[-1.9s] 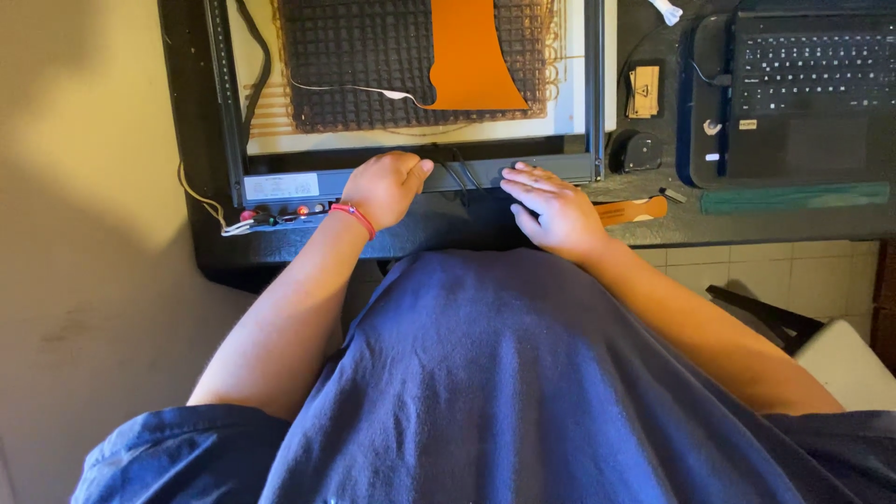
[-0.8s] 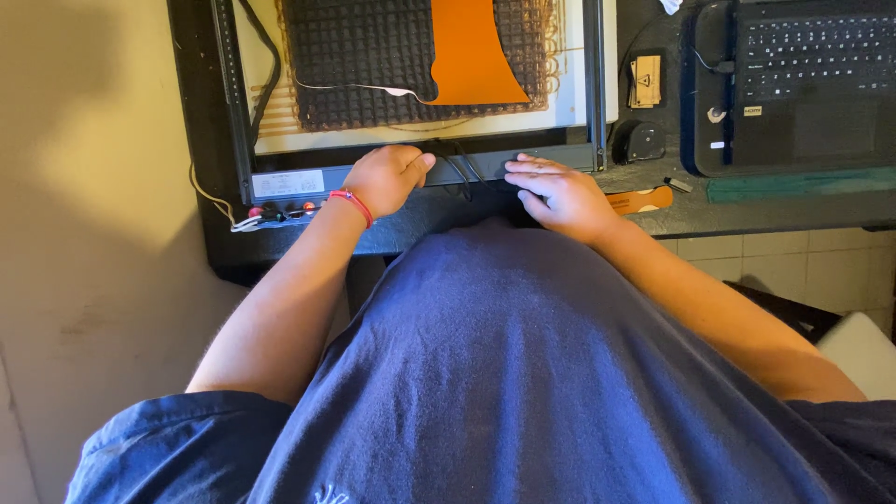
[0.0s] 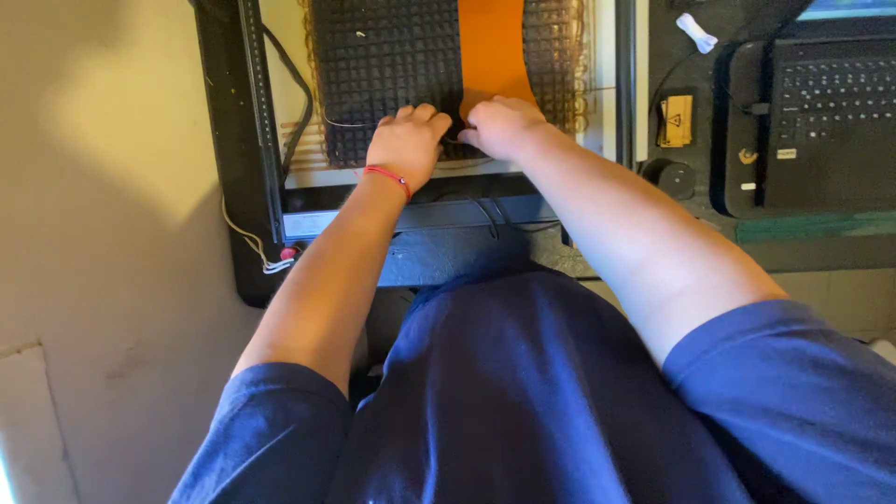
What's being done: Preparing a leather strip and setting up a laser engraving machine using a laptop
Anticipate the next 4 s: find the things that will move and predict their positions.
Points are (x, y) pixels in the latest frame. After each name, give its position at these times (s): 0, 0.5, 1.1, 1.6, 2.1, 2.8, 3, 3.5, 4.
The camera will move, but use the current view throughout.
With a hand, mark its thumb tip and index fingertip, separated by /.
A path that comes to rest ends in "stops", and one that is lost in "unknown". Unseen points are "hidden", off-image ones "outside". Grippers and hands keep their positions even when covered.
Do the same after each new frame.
thin curly leather offcut: (417, 129) (394, 120) (364, 107) (374, 135) (394, 142) (478, 257) (453, 225) (357, 94) (357, 94)
left hand: (439, 146)/(441, 131) (437, 143)/(439, 146) (360, 120)/(356, 125) (369, 145)/(372, 145) (394, 157)/(395, 158) (446, 246)/(445, 241) (424, 221)/(423, 223) (339, 109)/(320, 85) (437, 263)/(439, 218)
right hand: (459, 137)/(479, 136) (456, 141)/(485, 142) (455, 142)/(484, 146) (457, 152)/(488, 149) (541, 204)/(569, 220) (523, 295)/(519, 298) (532, 288)/(520, 263) (579, 288)/(567, 268) (551, 250)/(553, 213)

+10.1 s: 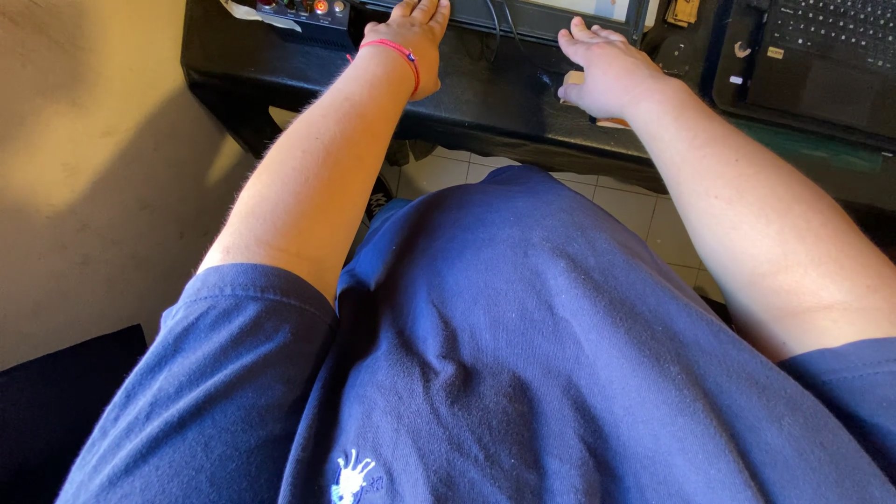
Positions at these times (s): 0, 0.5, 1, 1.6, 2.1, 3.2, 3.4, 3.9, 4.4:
left hand: (434, 80)/outside (428, 74)/outside (434, 74)/outside (430, 80)/(434, 3) (437, 89)/(425, 8) (457, 86)/(444, 20) (456, 88)/(443, 11) (451, 86)/(440, 6) (430, 96)/(436, 9)
right hand: (562, 91)/(560, 29) (562, 90)/(561, 27) (561, 89)/(560, 27) (810, 119)/(810, 107) (833, 100)/(845, 87) (856, 83)/(892, 63) (832, 107)/(857, 83) (646, 218)/(642, 207) (611, 99)/(604, 91)

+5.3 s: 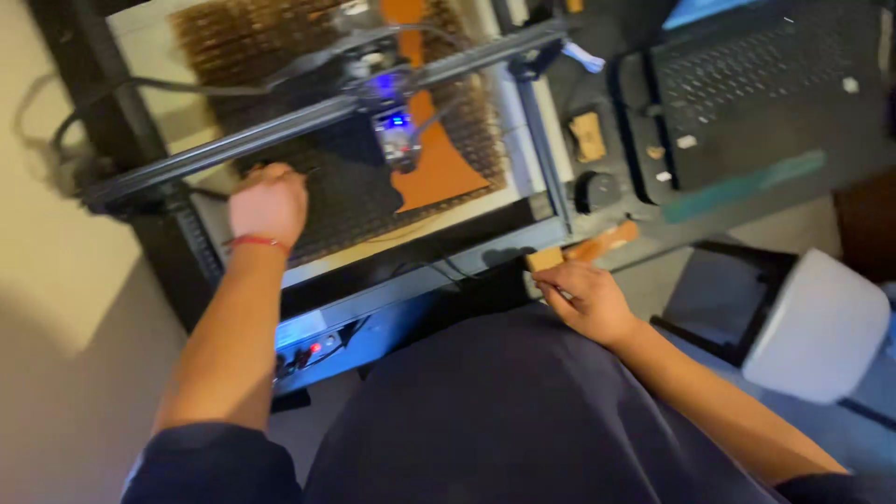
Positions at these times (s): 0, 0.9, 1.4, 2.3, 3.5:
engraved tan leather strip with rounded end: (602, 242) (602, 242) (602, 242) (581, 257) (694, 300)
left hand: (298, 181)/(296, 189) (421, 345)/(420, 339) (393, 345)/(407, 334) (414, 379)/(419, 369) (674, 300)/(662, 313)
right hand: (541, 283)/(535, 278) (576, 294)/(568, 287) (600, 301)/(593, 295) (600, 261)/(603, 252) (727, 301)/(750, 245)

